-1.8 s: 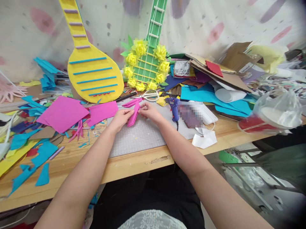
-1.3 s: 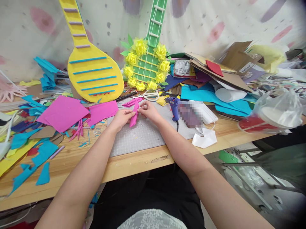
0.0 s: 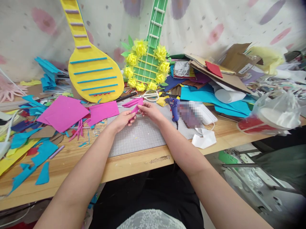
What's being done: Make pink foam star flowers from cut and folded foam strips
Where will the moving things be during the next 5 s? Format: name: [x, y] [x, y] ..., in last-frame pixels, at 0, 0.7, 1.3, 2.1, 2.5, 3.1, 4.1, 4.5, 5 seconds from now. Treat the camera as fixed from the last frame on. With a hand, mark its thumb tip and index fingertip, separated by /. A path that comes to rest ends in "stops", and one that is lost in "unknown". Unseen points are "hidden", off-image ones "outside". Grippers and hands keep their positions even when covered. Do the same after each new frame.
left hand: [140, 113]/[136, 117] [140, 114]/[135, 118] [139, 111]/[137, 117] [140, 111]/[139, 114] [141, 112]/[140, 115] [141, 111]/[140, 115] [142, 112]/[140, 115] [139, 110]/[139, 114] [128, 105]/[128, 111]
right hand: [136, 106]/[139, 108] [136, 106]/[140, 108] [135, 106]/[138, 108] [133, 108]/[140, 112] [135, 106]/[140, 111] [135, 104]/[139, 110] [141, 98]/[141, 103] [137, 104]/[140, 107] [141, 102]/[143, 104]

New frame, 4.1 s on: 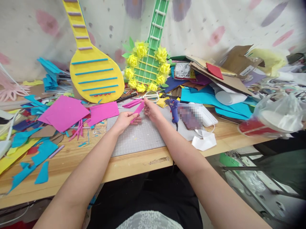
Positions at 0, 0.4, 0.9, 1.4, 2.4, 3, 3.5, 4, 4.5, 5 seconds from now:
folded pink foam strip stack: [139, 109] [137, 112] [141, 108] [140, 107] [139, 106] [145, 103] stops
folded pink foam strip: [132, 102] [132, 102] [132, 102] [132, 102] [132, 102] [137, 101] [137, 107] [133, 109] [133, 109] [129, 100]
folded pink foam strip: [131, 105] [131, 105] [131, 105] [131, 105] [131, 105] [136, 102] [137, 108] [129, 112] [129, 111] [133, 109]
left hand: [141, 113]/[140, 116] [139, 110]/[139, 115] [128, 106]/[128, 111] [140, 111]/[139, 116] [137, 108]/[138, 114] [137, 104]/[133, 100] [134, 108]/[131, 107] [130, 110]/[130, 111] [130, 111]/[129, 111] [129, 104]/[127, 103]
right hand: [141, 99]/[141, 104] [137, 105]/[139, 108] [141, 102]/[143, 105] [136, 107]/[139, 109] [138, 104]/[142, 107] [146, 100]/[149, 104] [147, 99]/[151, 103] [149, 99]/[152, 102] [147, 98]/[152, 102] [146, 99]/[151, 103]

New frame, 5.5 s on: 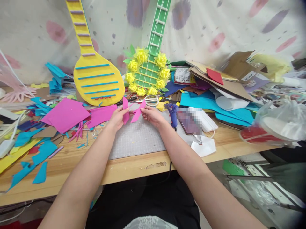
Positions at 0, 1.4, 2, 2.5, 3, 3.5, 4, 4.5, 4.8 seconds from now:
folded pink foam strip stack: [139, 112] [135, 116] [134, 116] [135, 117] [135, 120] [136, 120] [137, 119] [138, 119] [137, 117]
folded pink foam strip: [126, 110] [133, 118] hidden hidden hidden hidden hidden hidden hidden
left hand: [130, 108]/[129, 107] [138, 117]/[140, 116] [139, 118]/[138, 117] [142, 118]/[141, 120] [141, 118]/[143, 120] [142, 118]/[142, 121] [144, 118]/[145, 122] [144, 120]/[145, 123] [142, 117]/[145, 119]
right hand: [139, 109]/[143, 110] [134, 114]/[139, 116] [134, 112]/[138, 111] [137, 110]/[140, 113] [136, 111]/[139, 115] [136, 111]/[139, 115] [136, 112]/[139, 113] [140, 104]/[141, 111] [139, 105]/[140, 112]

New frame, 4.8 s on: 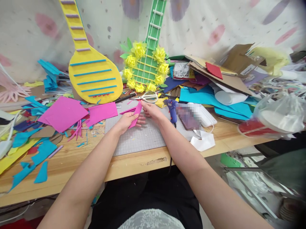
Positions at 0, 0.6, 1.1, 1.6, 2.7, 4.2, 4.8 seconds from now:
folded pink foam strip stack: [137, 114] [136, 105] [139, 105] [142, 105] [147, 103] [137, 111] [135, 114]
left hand: [141, 114]/[144, 116] [137, 110]/[140, 113] [139, 112]/[142, 113] [141, 112]/[142, 117] [135, 114]/[134, 111] [134, 111]/[136, 109] [132, 105]/[141, 108]
right hand: [138, 102]/[139, 109] [136, 105]/[139, 110] [138, 103]/[141, 109] [142, 100]/[145, 105] [149, 96]/[153, 103] [135, 107]/[138, 110] [133, 109]/[136, 113]

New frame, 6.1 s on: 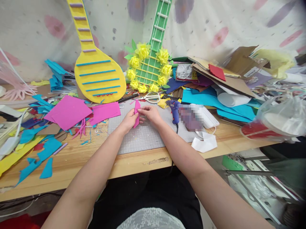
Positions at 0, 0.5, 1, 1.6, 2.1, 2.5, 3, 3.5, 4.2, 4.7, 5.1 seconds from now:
folded pink foam strip stack: [137, 113] [139, 115] [139, 115] [139, 115] [139, 114] [143, 109] [139, 106] [139, 106] [142, 106] stops
left hand: [141, 112]/[142, 110] [145, 114]/[142, 109] [145, 117]/[144, 116] [143, 117]/[145, 114] [145, 115]/[145, 115] [144, 113]/[145, 117] [142, 110]/[144, 113] [141, 111]/[144, 114] [143, 112]/[145, 115] [143, 112]/[143, 116] [143, 112]/[143, 116]
right hand: [137, 110]/[139, 111] [139, 107]/[140, 110] [140, 106]/[142, 108] [140, 106]/[138, 104] [140, 104]/[142, 108] [145, 102]/[146, 106] [137, 103]/[141, 110] [138, 103]/[143, 111] [139, 104]/[140, 107] [142, 101]/[146, 106] [140, 102]/[141, 105]

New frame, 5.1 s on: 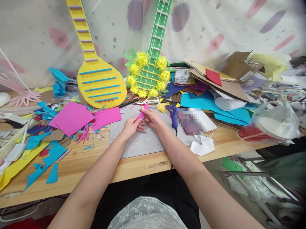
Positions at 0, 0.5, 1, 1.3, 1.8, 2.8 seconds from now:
folded pink foam strip stack: [142, 113] [139, 114] [133, 114] [132, 114] [127, 117] [111, 110]
left hand: [143, 118]/[143, 121] [138, 119]/[138, 123] [134, 111]/[132, 111] [140, 115]/[139, 117] [135, 115]/[135, 119] [115, 107]/[117, 110]
right hand: [140, 108]/[141, 111] [139, 105]/[139, 110] [132, 105]/[134, 110] [129, 107]/[131, 111] [129, 104]/[129, 109] [119, 87]/[124, 85]

